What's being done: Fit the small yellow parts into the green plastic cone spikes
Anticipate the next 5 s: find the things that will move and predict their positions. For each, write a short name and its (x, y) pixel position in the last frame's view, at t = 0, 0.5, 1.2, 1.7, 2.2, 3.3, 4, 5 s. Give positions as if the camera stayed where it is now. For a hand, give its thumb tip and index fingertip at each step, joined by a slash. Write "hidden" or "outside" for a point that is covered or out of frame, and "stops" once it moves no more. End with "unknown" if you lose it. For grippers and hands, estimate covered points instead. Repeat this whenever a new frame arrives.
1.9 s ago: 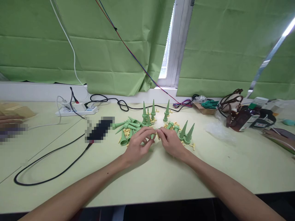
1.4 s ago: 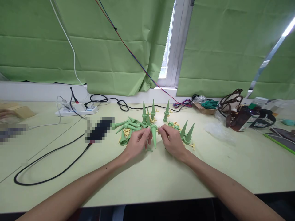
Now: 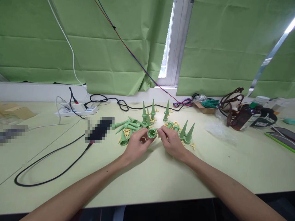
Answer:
left hand: (155, 136)/(150, 140) (149, 126)/(153, 135) (156, 136)/(155, 136) (157, 137)/(156, 133) (153, 139)/(155, 133) (151, 130)/(150, 141) (154, 136)/(151, 131) (154, 132)/(155, 125)
right hand: (159, 130)/(163, 138) (159, 130)/(159, 137) (159, 130)/(163, 138) (158, 131)/(163, 138) (158, 130)/(163, 138) (159, 131)/(157, 135) (159, 131)/(162, 138) (156, 132)/(160, 140)

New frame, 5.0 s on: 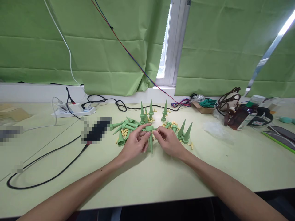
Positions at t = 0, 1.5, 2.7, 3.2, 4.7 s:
green plastic cone spike: (150, 136) (147, 142) (148, 141) (150, 132) hidden
left hand: (152, 132)/(153, 125) (154, 132)/(157, 130) (154, 132)/(156, 131) (155, 135)/(154, 133) (152, 142)/(151, 143)
right hand: (154, 132)/(158, 140) (154, 133)/(162, 141) (155, 132)/(163, 141) (156, 129)/(162, 141) (158, 130)/(159, 130)

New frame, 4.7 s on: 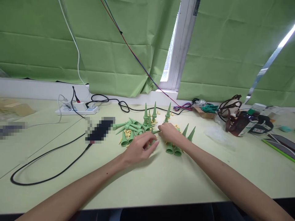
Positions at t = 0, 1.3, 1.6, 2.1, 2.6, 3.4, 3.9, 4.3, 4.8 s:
green plastic cone spike: hidden hidden hidden (153, 140) (153, 140) (150, 136) (148, 131) (150, 133) (151, 134)
left hand: (157, 143)/(156, 144) (155, 139)/(157, 138) (154, 139)/(155, 141) (152, 135)/(152, 138) (153, 136)/(149, 126) (153, 138)/(153, 138) (152, 134)/(151, 133) stops

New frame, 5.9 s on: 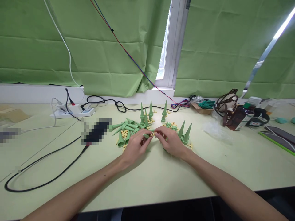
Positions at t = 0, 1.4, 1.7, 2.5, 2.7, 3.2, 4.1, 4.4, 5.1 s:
right hand: (156, 134)/(154, 135) (156, 132)/(162, 140) (156, 131)/(162, 141) (155, 134)/(157, 138) (156, 135)/(155, 137) (155, 134)/(160, 140) (155, 135)/(154, 136) (156, 136)/(153, 136) (156, 133)/(161, 142)

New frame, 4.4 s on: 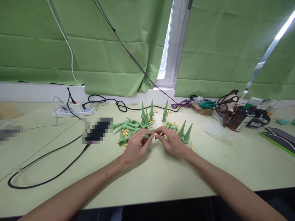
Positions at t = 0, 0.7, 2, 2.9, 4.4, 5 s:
right hand: (157, 135)/(154, 136) (156, 132)/(162, 142) (157, 133)/(156, 136) (157, 133)/(164, 141) (157, 132)/(160, 139) (157, 133)/(160, 139)

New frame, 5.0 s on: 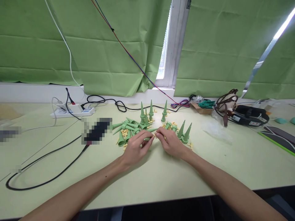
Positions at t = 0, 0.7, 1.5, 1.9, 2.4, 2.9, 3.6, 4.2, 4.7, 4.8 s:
left hand: (152, 140)/(155, 139) (152, 142)/(156, 141) (152, 141)/(156, 139) (152, 141)/(155, 140) (152, 140)/(155, 139) (152, 141)/(156, 140) (153, 142)/(156, 141) (151, 142)/(155, 132) stops
right hand: (157, 133)/(159, 139) (157, 134)/(163, 141) (157, 133)/(162, 141) (156, 134)/(161, 141) (156, 133)/(161, 141) (156, 134)/(162, 142) (155, 134)/(164, 143) (154, 139)/(152, 136) (152, 141)/(153, 143) (153, 140)/(153, 142)

